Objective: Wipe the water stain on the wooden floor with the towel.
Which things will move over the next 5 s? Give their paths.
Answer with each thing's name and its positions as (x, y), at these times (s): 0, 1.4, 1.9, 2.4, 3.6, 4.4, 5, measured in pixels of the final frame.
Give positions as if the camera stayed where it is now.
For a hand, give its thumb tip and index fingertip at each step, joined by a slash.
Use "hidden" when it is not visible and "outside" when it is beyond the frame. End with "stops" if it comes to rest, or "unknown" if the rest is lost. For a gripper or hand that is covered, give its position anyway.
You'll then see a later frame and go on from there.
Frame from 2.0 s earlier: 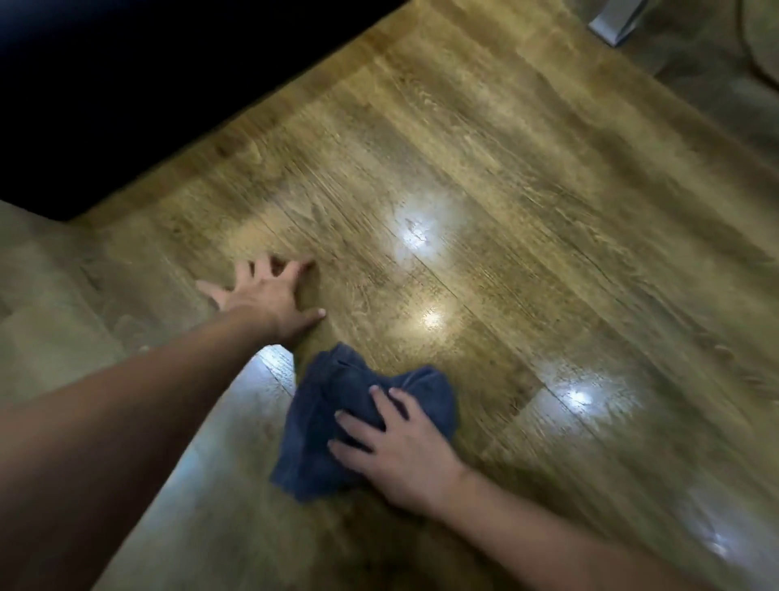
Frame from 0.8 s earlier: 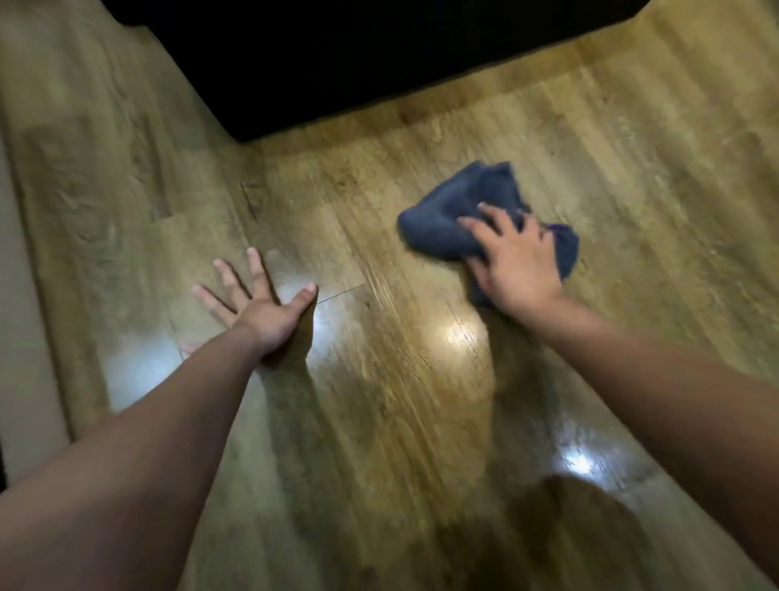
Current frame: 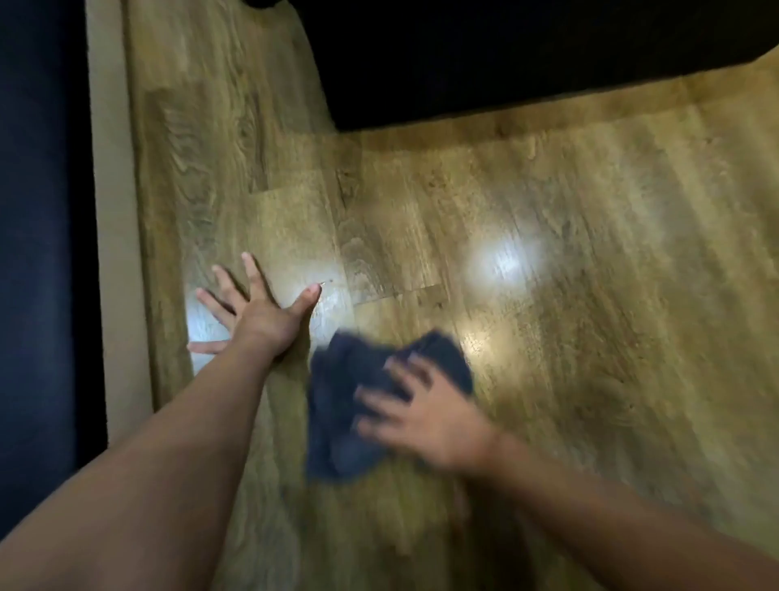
blue-gray towel: (375, 397) (636, 295) (604, 463) outside outside outside outside
left hand: (328, 283)/(255, 253) (523, 328)/(507, 281) (674, 373)/(694, 342) (766, 405)/(759, 365) outside outside outside
right hand: (402, 432)/(369, 417) (592, 322)/(612, 285) (606, 500)/(581, 482) outside outside outside outside

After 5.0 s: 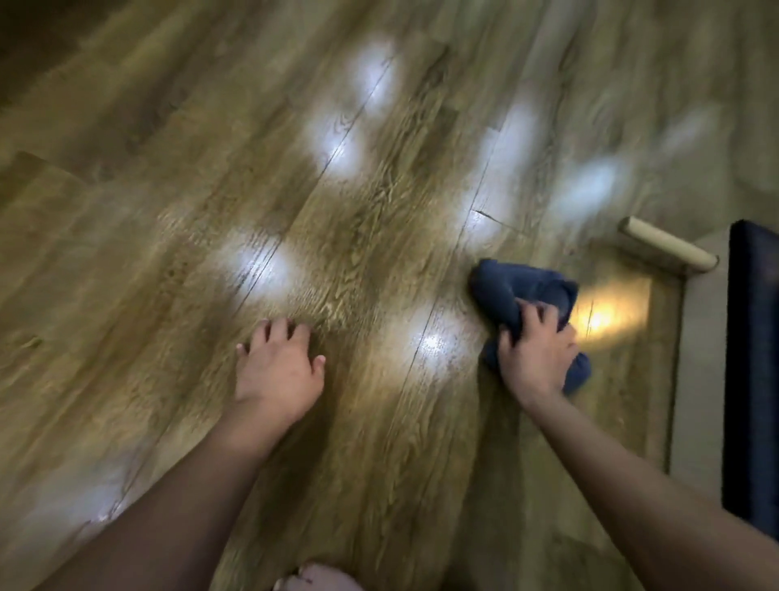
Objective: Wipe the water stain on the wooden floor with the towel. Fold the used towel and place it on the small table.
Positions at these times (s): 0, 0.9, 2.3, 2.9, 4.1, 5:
blue-gray towel: (531, 314) (497, 246) (262, 207) hidden hidden hidden
left hand: (322, 354)/(307, 329) (402, 333)/(386, 310) (240, 316)/(228, 283) unknown
right hand: (504, 332)/(519, 307) (462, 260)/(480, 233) (250, 232)/(240, 203) unknown

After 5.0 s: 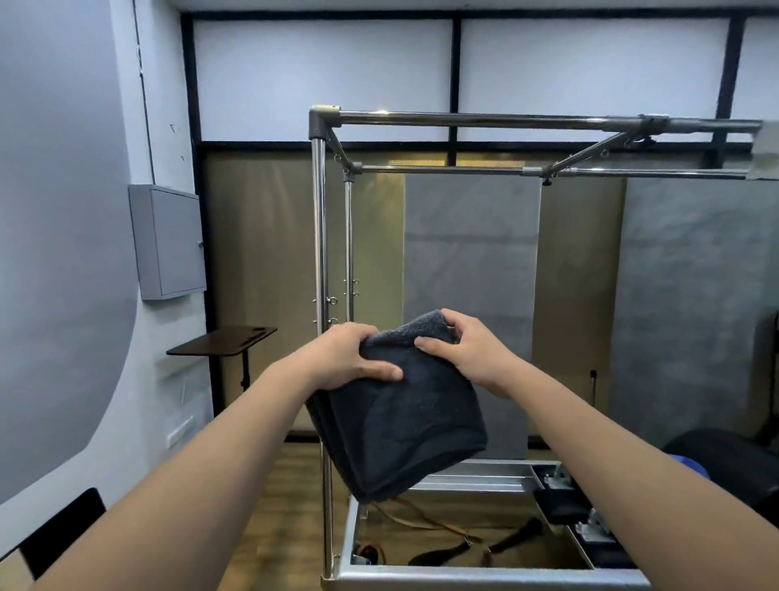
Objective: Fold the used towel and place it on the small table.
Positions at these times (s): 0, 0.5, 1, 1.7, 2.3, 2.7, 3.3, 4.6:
blue-gray towel: (399, 408) (368, 342) (365, 395) (361, 397) (383, 442) (348, 427) (250, 403) (235, 342)
left hand: (404, 373)/(383, 362) (322, 306)/(330, 309) (321, 374)/(328, 391) (319, 370)/(327, 377) (357, 448)/(351, 423) (325, 444)/(313, 420) (223, 416)/(224, 396) (221, 346)/(221, 328)
right hand: (417, 340)/(417, 333) (414, 270)/(408, 284) (409, 324)/(382, 368) (403, 362)/(393, 363) (416, 409)/(409, 405) (378, 398)/(371, 393) (282, 384)/(276, 380) (256, 332)/(252, 328)

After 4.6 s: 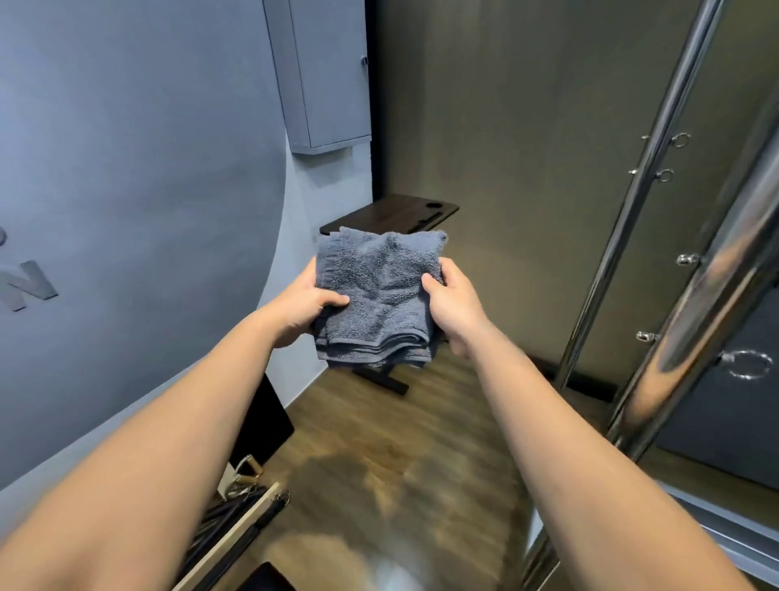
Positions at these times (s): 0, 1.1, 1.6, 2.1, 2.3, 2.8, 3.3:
blue-gray towel: (379, 296) (348, 231) (354, 217) stops
left hand: (347, 300)/(350, 257) (328, 224)/(328, 204) (337, 211)/(338, 198) (338, 206)/(338, 198) (341, 220)/(337, 217) (343, 215)/(344, 206) (349, 218)/(355, 212)
right hand: (425, 276)/(417, 262) (377, 221)/(374, 215) (375, 208)/(375, 205) (368, 211)/(370, 210) (366, 220)/(376, 222) (365, 218)/(375, 210) (346, 227)/(357, 221)

